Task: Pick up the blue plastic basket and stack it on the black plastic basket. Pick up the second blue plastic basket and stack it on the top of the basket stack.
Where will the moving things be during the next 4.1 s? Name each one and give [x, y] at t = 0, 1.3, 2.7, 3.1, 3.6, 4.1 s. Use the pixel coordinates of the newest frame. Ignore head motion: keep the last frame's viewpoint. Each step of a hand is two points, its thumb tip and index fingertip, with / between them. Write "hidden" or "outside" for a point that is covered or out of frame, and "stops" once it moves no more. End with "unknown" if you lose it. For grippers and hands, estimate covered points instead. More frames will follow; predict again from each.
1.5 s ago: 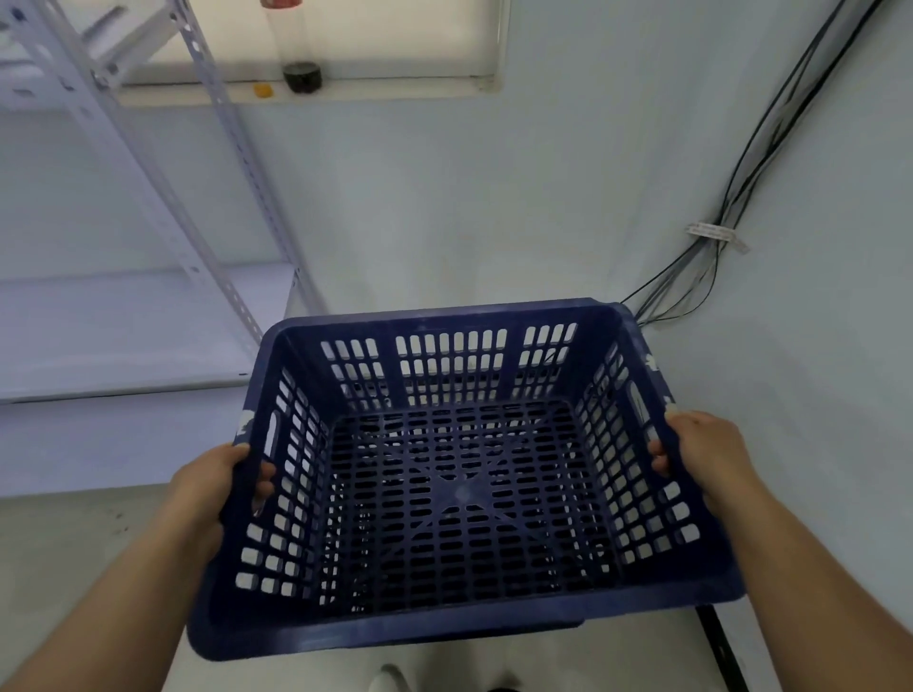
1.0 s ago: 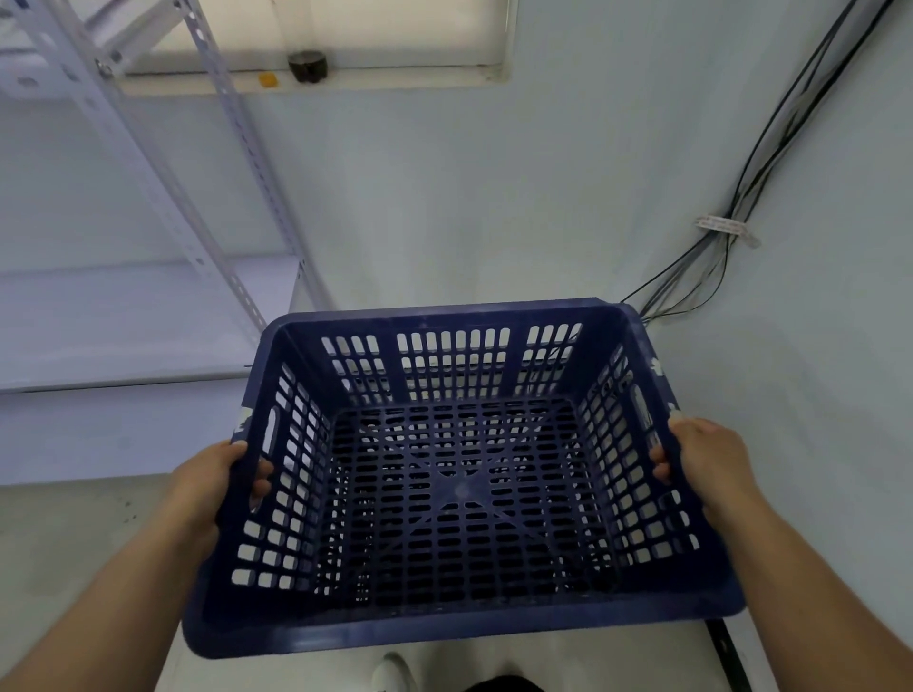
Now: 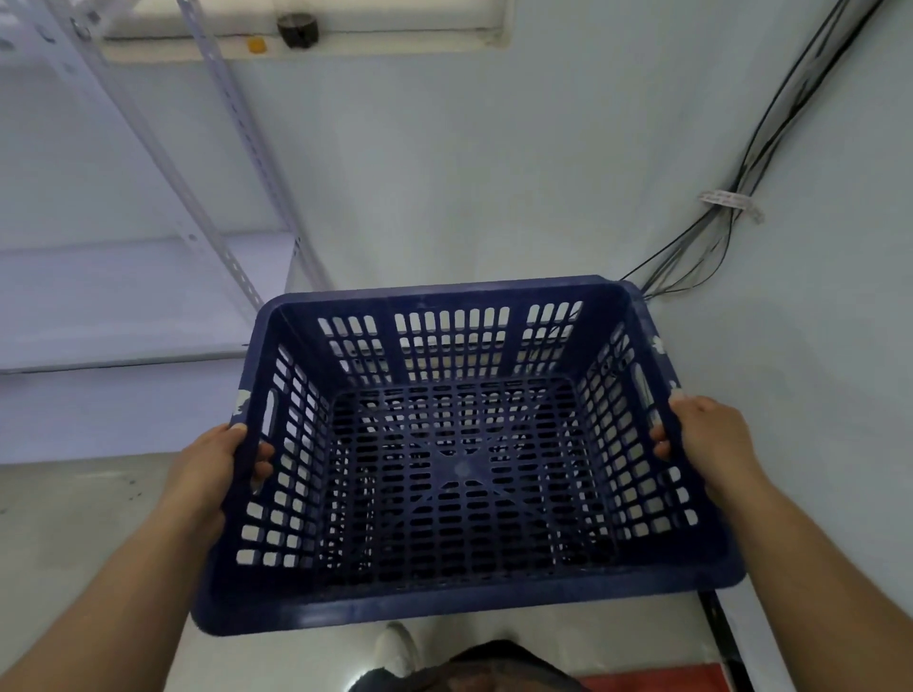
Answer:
blue plastic basket: [462, 457] [453, 421] [477, 411] [477, 411] [477, 411] hidden
left hand: [241, 425]/[268, 431] [246, 419]/[264, 423] [418, 682]/[440, 662] outside unknown
right hand: [673, 393]/[655, 413] [668, 386]/[654, 400] outside outside unknown

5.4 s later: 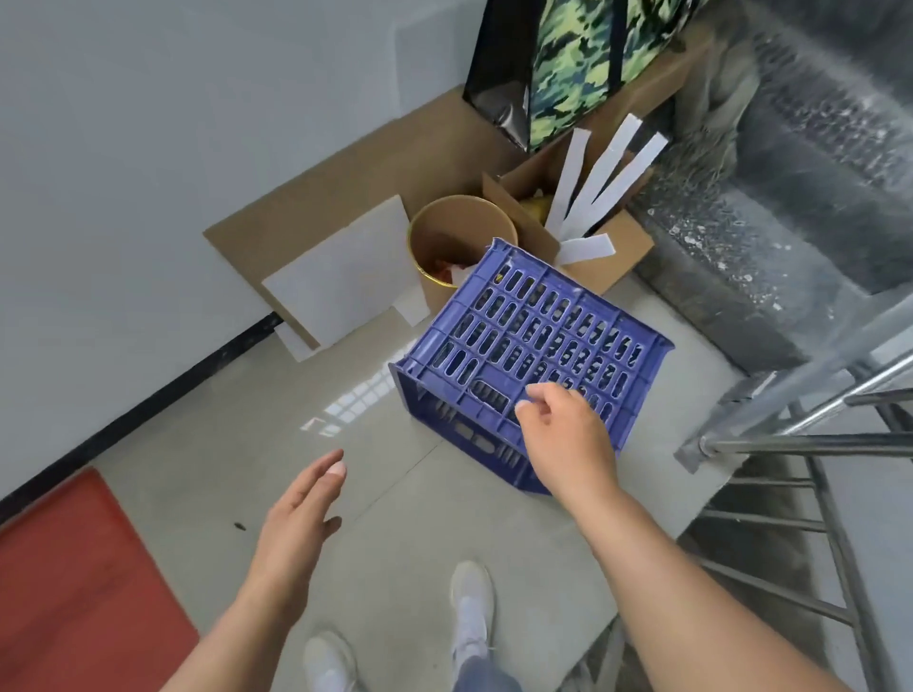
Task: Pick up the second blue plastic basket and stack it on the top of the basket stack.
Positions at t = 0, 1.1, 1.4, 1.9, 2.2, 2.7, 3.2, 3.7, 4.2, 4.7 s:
blue plastic basket with chipped rim: [528, 368] [543, 361] [496, 414] [406, 443] [304, 502] [95, 630] outside outside outside outside
left hand: [339, 465]/[345, 445] [370, 477]/[375, 470] [334, 478]/[344, 477] [216, 546]/[236, 539] [76, 631]/[101, 622] outside outside outside outside outside
right hand: [527, 397]/[523, 386] [455, 402]/[482, 387] [461, 359]/[500, 360] [390, 379]/[414, 387] [277, 434]/[313, 450] [55, 535]/[60, 554] outside outside outside outside

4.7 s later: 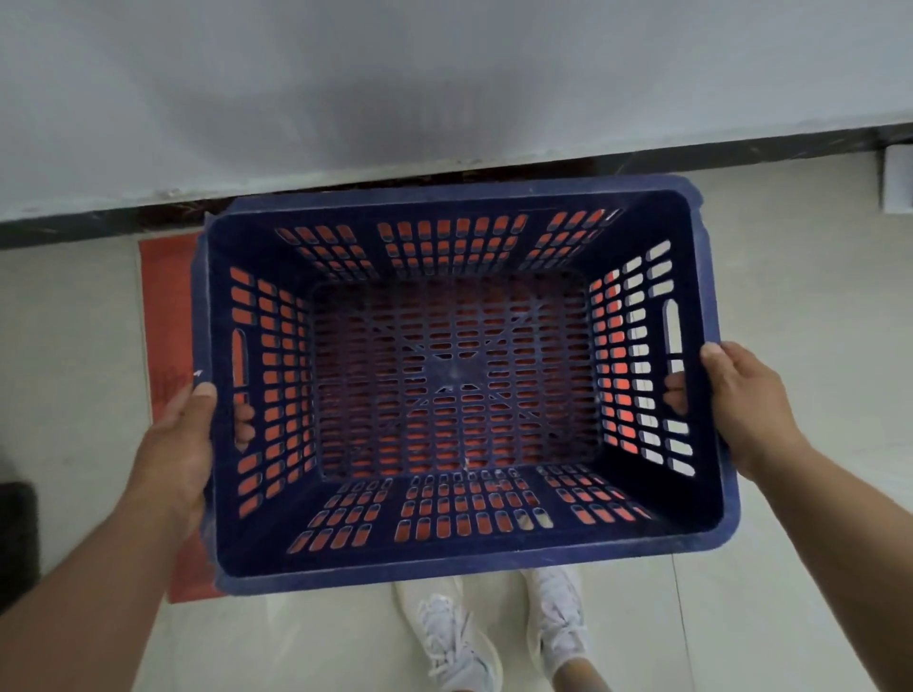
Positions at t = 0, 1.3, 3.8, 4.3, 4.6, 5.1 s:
blue plastic basket with chipped rim: [459, 382] [337, 470] hidden hidden hidden hidden
left hand: [206, 382]/[244, 386] outside unknown
right hand: [709, 342]/[679, 352] outside/[842, 315] unknown

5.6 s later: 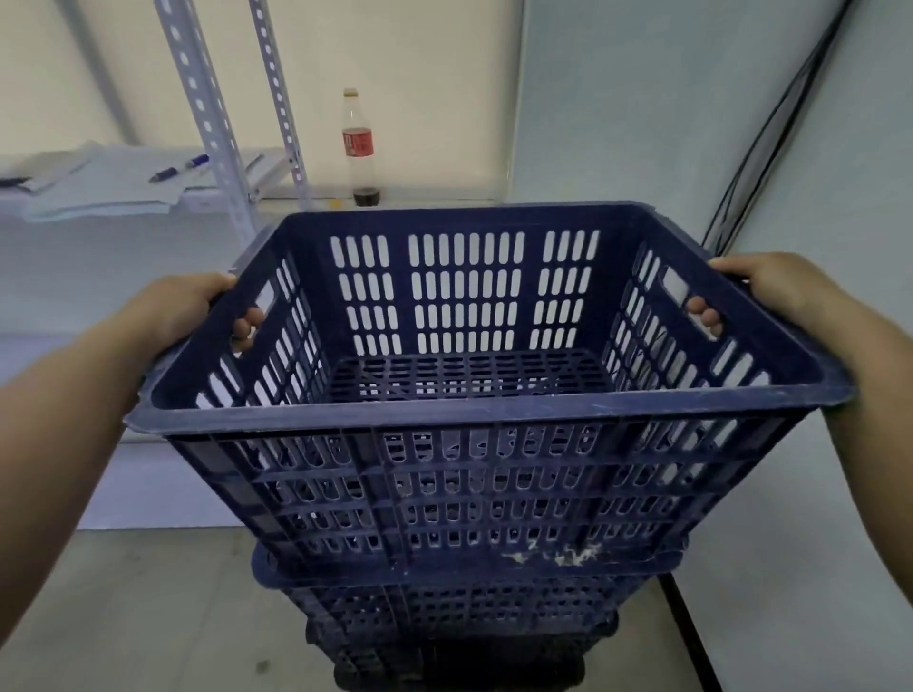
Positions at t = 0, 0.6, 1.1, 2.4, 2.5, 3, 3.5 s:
blue plastic basket with chipped rim: hidden [468, 392] [473, 363] [481, 400] [488, 399] [472, 396] [470, 389]

